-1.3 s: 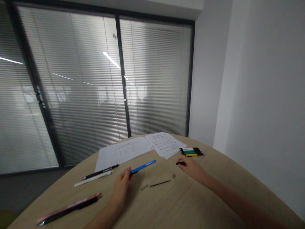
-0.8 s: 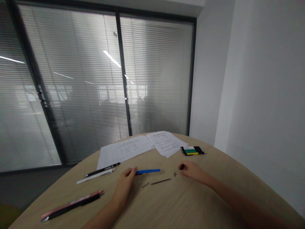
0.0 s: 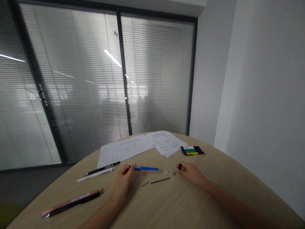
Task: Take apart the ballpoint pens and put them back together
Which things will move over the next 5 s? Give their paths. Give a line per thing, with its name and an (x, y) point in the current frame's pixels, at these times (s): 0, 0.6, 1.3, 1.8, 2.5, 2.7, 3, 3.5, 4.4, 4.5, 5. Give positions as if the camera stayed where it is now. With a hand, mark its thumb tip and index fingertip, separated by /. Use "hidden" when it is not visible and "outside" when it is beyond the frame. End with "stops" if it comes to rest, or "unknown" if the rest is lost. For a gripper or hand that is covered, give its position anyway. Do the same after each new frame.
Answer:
blue pen barrel: (146, 169) (147, 169) (144, 170) (144, 170) (146, 172) (144, 170) (146, 170) (146, 170) (151, 171) (152, 170) (161, 175)
small white plastic pen part: (166, 172) (166, 172) hidden hidden (159, 171) (159, 171) (160, 172) (161, 169) (163, 170) hidden hidden
left hand: (136, 164)/(135, 172) (136, 165)/(134, 174) (133, 164)/(131, 176) (133, 164)/(131, 176) (133, 164)/(134, 176) (132, 164)/(132, 174) (133, 165)/(134, 175) (134, 166)/(135, 175) (139, 167)/(139, 177) (142, 168)/(140, 179) (158, 192)/(158, 195)
right hand: (178, 171)/(178, 170) (179, 168)/(176, 165) (173, 174)/(170, 177) (170, 170)/(168, 173) (162, 172)/(160, 173) (163, 174)/(161, 174) (163, 173)/(161, 174) (165, 171)/(164, 172) (163, 171)/(164, 172) (164, 167)/(165, 169) (165, 161)/(163, 160)

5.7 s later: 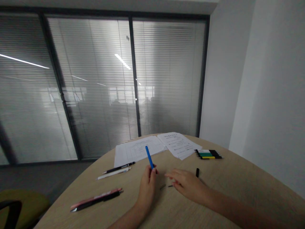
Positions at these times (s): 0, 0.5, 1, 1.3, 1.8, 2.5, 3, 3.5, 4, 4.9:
blue pen barrel: (150, 159) (151, 157) (153, 158) (158, 160) (166, 167) (171, 167) (172, 169) (155, 157) (160, 158) (167, 165)
thin ink refill: (171, 186) (173, 185) (176, 185) (186, 163) (188, 156) (190, 155) hidden hidden hidden hidden
small metal spring: (163, 186) (163, 186) (163, 186) (163, 186) (163, 186) hidden hidden hidden (170, 154) (173, 152)
left hand: (156, 169)/(158, 169) (155, 168)/(157, 169) (155, 168)/(157, 170) (157, 171)/(159, 170) (162, 175)/(165, 173) (162, 176)/(165, 174) (163, 177)/(166, 175) (154, 169)/(158, 167) (157, 171)/(159, 170) (161, 176)/(164, 174)
right hand: (174, 182)/(165, 179) (171, 185)/(169, 186) (183, 182)/(180, 185) (192, 166)/(188, 167) (197, 157)/(192, 159) (199, 151)/(198, 156) (184, 159)/(182, 163) (162, 187)/(162, 191) (171, 151)/(168, 152) (179, 149)/(175, 150)

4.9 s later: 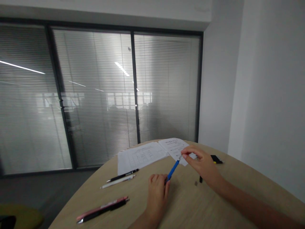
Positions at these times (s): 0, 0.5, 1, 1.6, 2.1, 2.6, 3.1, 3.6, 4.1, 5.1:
blue pen barrel: (172, 171) (173, 172) (174, 171) (173, 171) (171, 168) (173, 170) (177, 175) (178, 176) (178, 177) (180, 182)
black pen grip: (201, 179) (201, 179) (201, 179) (201, 179) (201, 178) (195, 161) (197, 161) (194, 161) (195, 163) (190, 176)
left hand: (167, 182)/(170, 180) (168, 182)/(171, 180) (168, 182)/(171, 180) (168, 182)/(171, 180) (167, 180)/(170, 179) (169, 181)/(171, 181) (171, 185)/(173, 185) (172, 185)/(174, 186) (171, 185)/(173, 187) (174, 189)/(177, 189)
right hand: (185, 154)/(182, 155) (186, 155)/(183, 155) (184, 158)/(181, 159) (182, 163)/(178, 155) (201, 175)/(193, 166) (192, 165)/(190, 165) (195, 166)/(191, 164) (193, 166)/(189, 164) (194, 168)/(190, 167) (189, 180)/(184, 181)

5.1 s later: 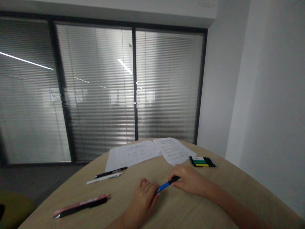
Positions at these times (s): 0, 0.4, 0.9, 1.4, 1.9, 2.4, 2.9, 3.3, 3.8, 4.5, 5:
blue pen barrel: (165, 185) (160, 177) (162, 179) (164, 180) (164, 180) (165, 180) stops
black pen grip: (174, 179) (166, 169) (168, 172) (170, 174) (170, 174) (172, 174) stops
silver pen tip cone: (183, 186) (183, 186) (182, 177) (180, 166) (177, 168) (178, 169) (178, 170) (178, 171) (179, 174) (178, 169) (179, 172)
left hand: (157, 192)/(160, 192) (155, 186)/(157, 187) (156, 187)/(157, 188) (156, 188)/(158, 189) (157, 188)/(158, 189) stops
right hand: (173, 184)/(168, 184) (178, 171)/(172, 159) (184, 187)/(181, 189) (183, 167)/(178, 166) (180, 171)/(176, 169) (179, 172)/(174, 171) (179, 172)/(175, 172) (178, 172)/(175, 172) (176, 169)/(181, 180) (181, 171)/(176, 167) (178, 168)/(183, 177)

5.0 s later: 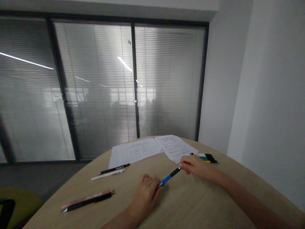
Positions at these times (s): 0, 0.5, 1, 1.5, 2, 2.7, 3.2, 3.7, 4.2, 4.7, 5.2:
black pen grip: (174, 172) (174, 171) (175, 172) (174, 172) (175, 172) (175, 172) (175, 174) (175, 173) (176, 173) (177, 176) (178, 178)
silver pen tip cone: (181, 168) (181, 166) (181, 167) (181, 167) (181, 167) (181, 167) (182, 169) (181, 168) (182, 169) (183, 170) (185, 174)
right hand: (180, 164)/(185, 173) (183, 168)/(179, 163) (181, 167)/(182, 171) (181, 169)/(178, 165) (181, 169)/(181, 170) (182, 169)/(178, 166) (181, 167)/(186, 175) (183, 170)/(180, 168) (183, 169)/(181, 170) stops

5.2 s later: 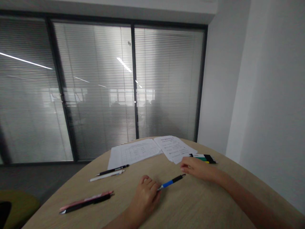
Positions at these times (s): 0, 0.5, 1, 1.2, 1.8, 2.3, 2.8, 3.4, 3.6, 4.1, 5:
blue pen barrel: (170, 183) (171, 196) (174, 172) (182, 164) (186, 174) (189, 178) (190, 177) (191, 177) (190, 176) (191, 178) (192, 173)
black pen grip: (177, 179) (182, 180) (186, 181) (186, 174) (187, 185) (188, 190) (188, 189) (189, 190) (188, 189) (188, 189) (193, 187)
silver pen tip cone: (183, 175) (187, 180) (192, 185) (189, 182) (188, 195) (187, 199) (187, 198) (187, 198) (187, 198) (186, 198) (195, 196)
left hand: (158, 188)/(161, 190) (162, 197)/(165, 196) (155, 186)/(156, 168) (156, 188)/(159, 172) (157, 190)/(163, 176) (155, 190)/(163, 185) (159, 192)/(164, 195) (161, 193)/(164, 199) stops
right hand: (181, 169)/(181, 171) (170, 202)/(167, 199) (172, 174)/(169, 175) (180, 158)/(177, 151) (183, 164)/(184, 165) (190, 158)/(192, 171) (190, 159)/(193, 171) (192, 158)/(193, 171) (192, 158)/(192, 171) (190, 161)/(193, 171) (189, 153)/(186, 165)

